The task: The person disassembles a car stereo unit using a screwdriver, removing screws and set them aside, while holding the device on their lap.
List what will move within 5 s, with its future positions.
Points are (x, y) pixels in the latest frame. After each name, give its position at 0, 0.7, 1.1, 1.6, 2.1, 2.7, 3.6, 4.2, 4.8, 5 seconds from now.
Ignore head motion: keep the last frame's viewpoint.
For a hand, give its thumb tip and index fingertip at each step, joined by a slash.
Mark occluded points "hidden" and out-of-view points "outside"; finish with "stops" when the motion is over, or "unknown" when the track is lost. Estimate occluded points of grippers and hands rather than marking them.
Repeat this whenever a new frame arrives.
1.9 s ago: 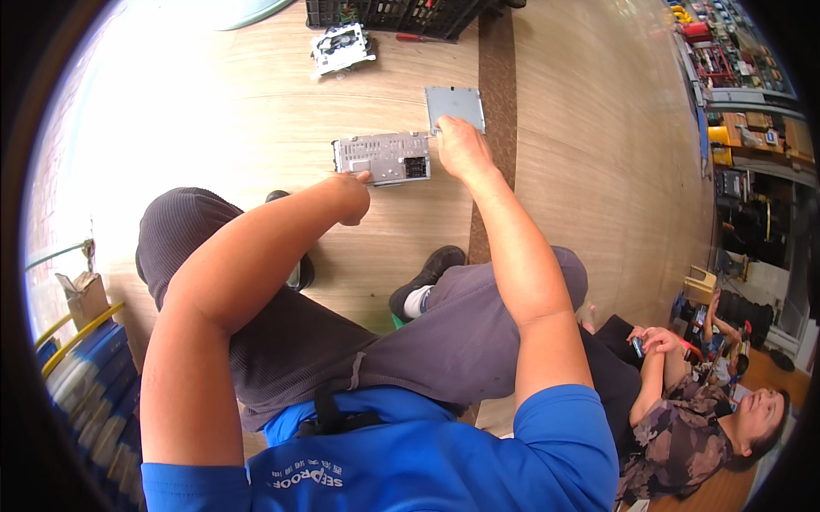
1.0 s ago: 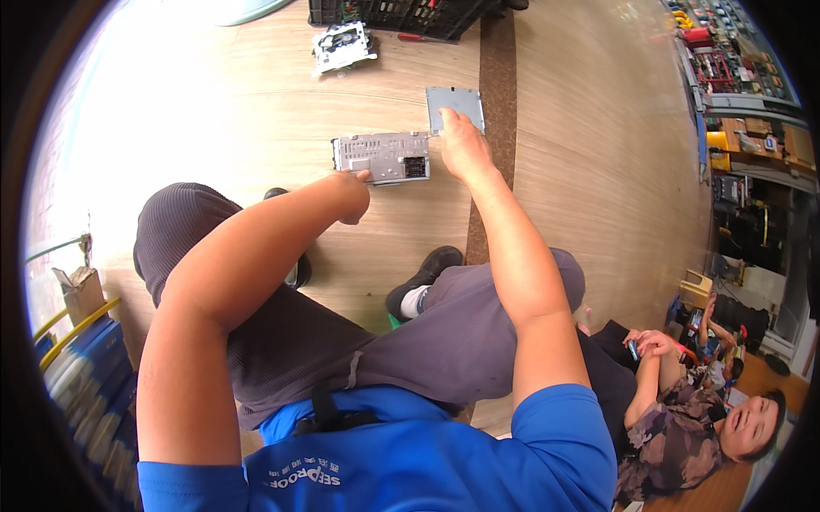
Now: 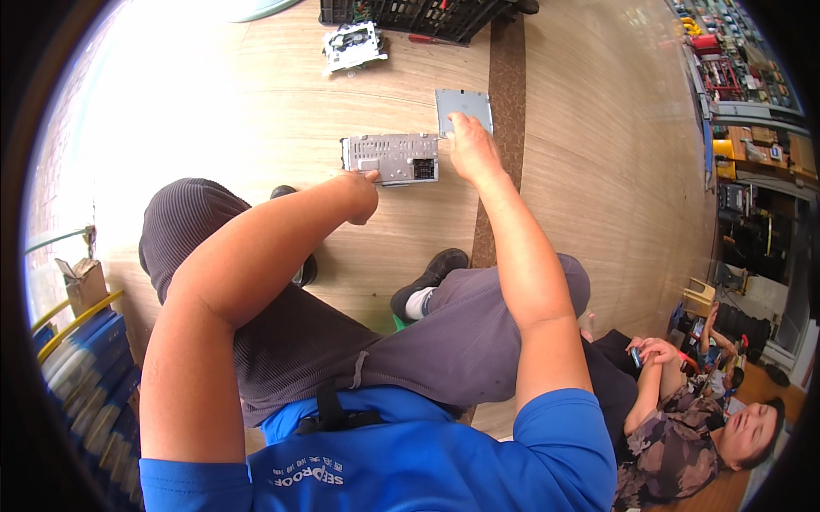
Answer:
green-handled screwdriver: (446, 136) (443, 137) (444, 137) (446, 137) (445, 137) (446, 138) (450, 139) (560, 114) hidden hidden
right hand: (453, 131)/(454, 120) (449, 135)/(449, 117) (454, 135)/(453, 120) (450, 135)/(448, 117) (451, 136)/(452, 119) (453, 136)/(448, 123) (461, 141)/(459, 136) (578, 136)/(577, 132) outside outside

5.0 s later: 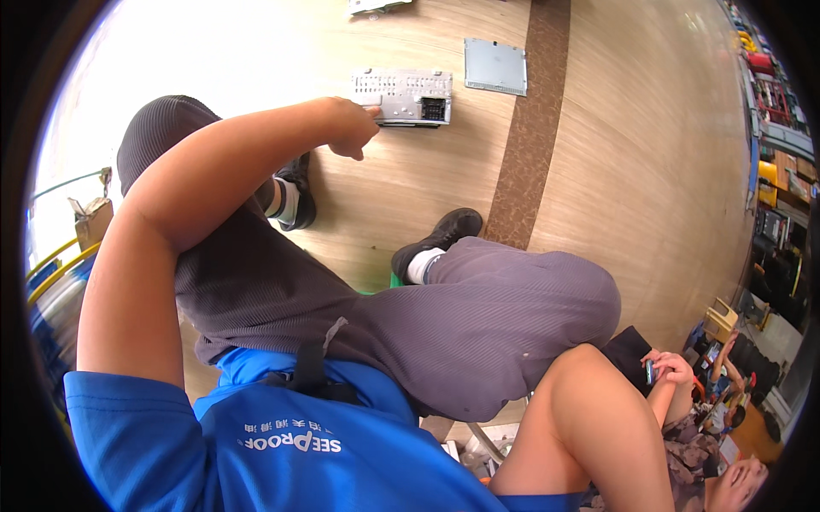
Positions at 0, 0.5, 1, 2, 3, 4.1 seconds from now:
left hand: (352, 158)/(365, 132) (359, 154)/(356, 135) (351, 156)/(363, 132) (351, 153)/(363, 130) (351, 154)/(365, 131) (377, 139)/(376, 120)

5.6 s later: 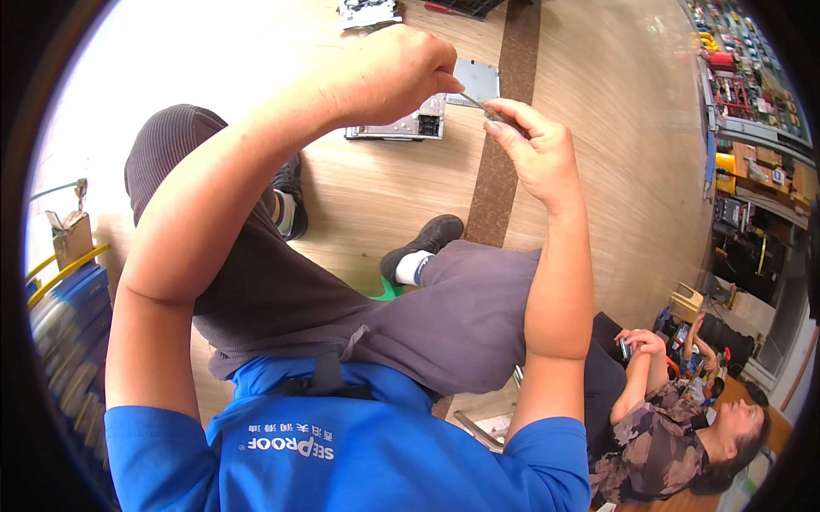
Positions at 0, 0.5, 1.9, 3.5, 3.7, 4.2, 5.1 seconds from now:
green-handled screwdriver: (487, 110) (529, 80) (475, 105) (529, 62) (523, 64) (511, 69) (498, 68)
left hand: (454, 82)/(431, 75) (408, 26)/(376, 33) (378, 118)/(401, 87) (479, 44)/(481, 62) (476, 59)/(472, 78) (465, 76)/(450, 83) (461, 71)/(454, 84)
right hand: (492, 124)/(489, 109) (522, 95)/(523, 87) (475, 109)/(476, 113) (492, 49)/(491, 54) (489, 65)/(493, 63) (464, 69)/(468, 69) (466, 65)/(461, 64)

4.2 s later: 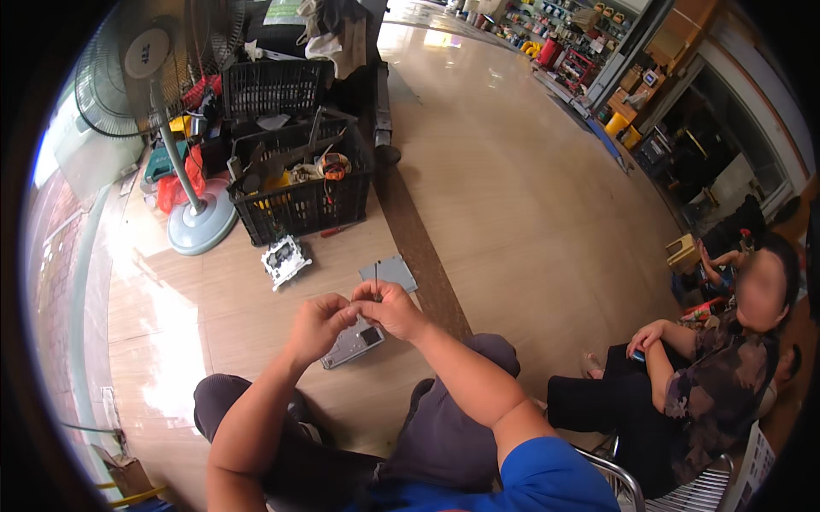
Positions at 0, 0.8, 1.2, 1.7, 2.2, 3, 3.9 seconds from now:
green-handled screwdriver: (375, 284) (372, 284) (374, 282) (372, 300) (380, 286) (327, 323) (320, 332)
left hand: (354, 308)/(351, 315) (353, 302)/(356, 311) (335, 281)/(345, 287) (338, 291)/(347, 300) (345, 289)/(353, 302) (338, 386)/(338, 372) (349, 391)/(345, 366)
right hand: (351, 304)/(353, 302) (353, 296)/(351, 297) (358, 285)/(358, 285) (353, 298)/(353, 293) (356, 292)/(356, 293) (326, 330)/(329, 327) (319, 334)/(321, 330)

